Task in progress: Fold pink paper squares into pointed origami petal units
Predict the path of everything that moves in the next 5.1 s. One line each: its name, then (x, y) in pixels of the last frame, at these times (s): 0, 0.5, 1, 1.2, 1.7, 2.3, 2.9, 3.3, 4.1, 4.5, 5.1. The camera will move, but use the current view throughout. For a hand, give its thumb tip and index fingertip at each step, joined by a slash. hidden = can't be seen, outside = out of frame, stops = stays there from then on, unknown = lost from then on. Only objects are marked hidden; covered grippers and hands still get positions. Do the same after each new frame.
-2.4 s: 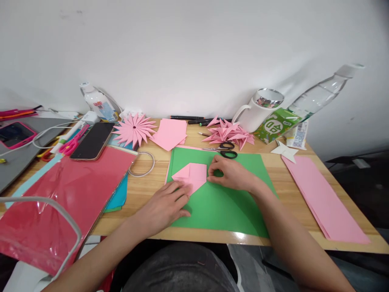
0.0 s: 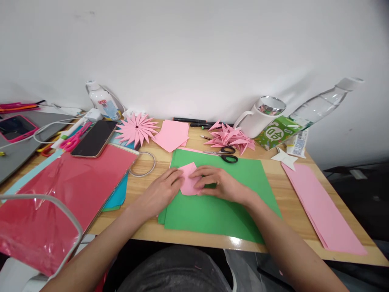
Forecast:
left hand: (181, 187)/(185, 182) (182, 188)/(189, 184) (183, 188)/(189, 180) (185, 190)/(189, 180) (186, 189)/(190, 178) (184, 188)/(190, 183) (186, 189)/(190, 183) (185, 190)/(190, 186) (190, 187)/(189, 187) (191, 188)/(189, 188) (186, 189)/(189, 186)
right hand: (197, 195)/(196, 193) (193, 181)/(198, 184) (192, 181)/(197, 183) (192, 179)/(196, 183) (193, 179)/(197, 182) (193, 179)/(197, 182) (193, 179)/(197, 182) (193, 178)/(197, 181) (195, 185)/(195, 186) (204, 184)/(202, 184) (203, 184)/(202, 185)

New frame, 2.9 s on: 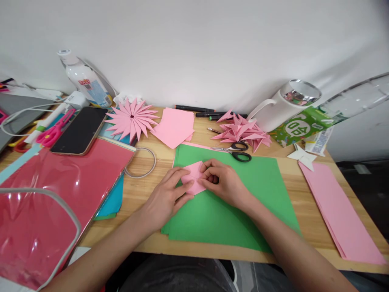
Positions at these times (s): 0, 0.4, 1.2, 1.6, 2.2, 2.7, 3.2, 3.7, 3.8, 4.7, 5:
left hand: (192, 194)/(198, 186) (192, 195)/(197, 190) (197, 192)/(196, 191) (198, 192)/(195, 191) (191, 193)/(195, 189) (191, 194)/(194, 189) (190, 192)/(193, 190) (181, 193)/(187, 193) (179, 193)/(184, 192) (183, 200)/(191, 192) (181, 197)/(187, 191)
right hand: (201, 181)/(205, 185) (200, 180)/(205, 184) (203, 188)/(203, 190) (212, 186)/(210, 186) (211, 186)/(210, 187) (200, 189)/(204, 188) (218, 182)/(212, 179) (216, 191)/(202, 184) (215, 193)/(200, 186) (211, 199)/(199, 192) (214, 195)/(199, 189)

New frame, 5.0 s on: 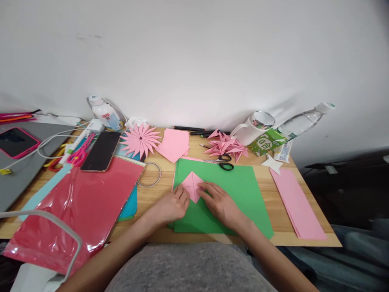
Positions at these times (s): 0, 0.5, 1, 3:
right hand: (207, 196)/(196, 193) (203, 197)/(196, 192) (196, 195)/(195, 193) (145, 279)/(144, 290)

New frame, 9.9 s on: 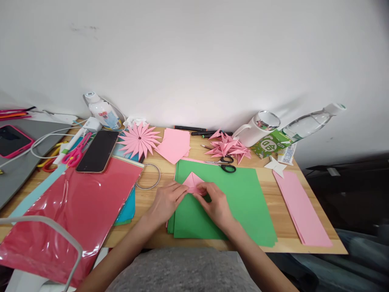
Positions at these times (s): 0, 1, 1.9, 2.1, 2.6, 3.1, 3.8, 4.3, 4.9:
left hand: (187, 192)/(191, 191) (180, 201)/(188, 193) (196, 217)/(193, 200) (195, 216)/(193, 200) (194, 216)/(193, 200) (196, 215)/(193, 200) (199, 211)/(193, 193) (199, 210)/(192, 192) (200, 213)/(193, 193)
right hand: (197, 194)/(197, 191) (195, 186)/(191, 184) (195, 186)/(190, 184) (194, 187)/(190, 184) (195, 187)/(190, 184) (195, 187)/(190, 184) (199, 186)/(195, 183) (200, 186)/(196, 188) (200, 190)/(200, 190)

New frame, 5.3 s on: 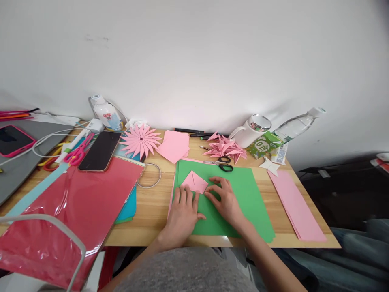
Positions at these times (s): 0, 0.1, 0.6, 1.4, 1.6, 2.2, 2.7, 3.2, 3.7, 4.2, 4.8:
partly folded pink paper square: (194, 183) (194, 184) (191, 191) (195, 194) stops
left hand: (204, 216)/(198, 192) (202, 216)/(197, 193) (194, 222)/(198, 200) (192, 224)/(194, 201) (192, 224)/(194, 201) (192, 219)/(196, 202) stops
right hand: (207, 191)/(206, 192) (209, 191)/(206, 191) (193, 192)/(191, 197) (184, 176)/(182, 179) (195, 179)/(193, 177) (198, 183)/(194, 184) (199, 192)/(191, 191) (201, 198)/(192, 192) (204, 196)/(196, 192) (202, 191)/(193, 186) (203, 192)/(189, 187)

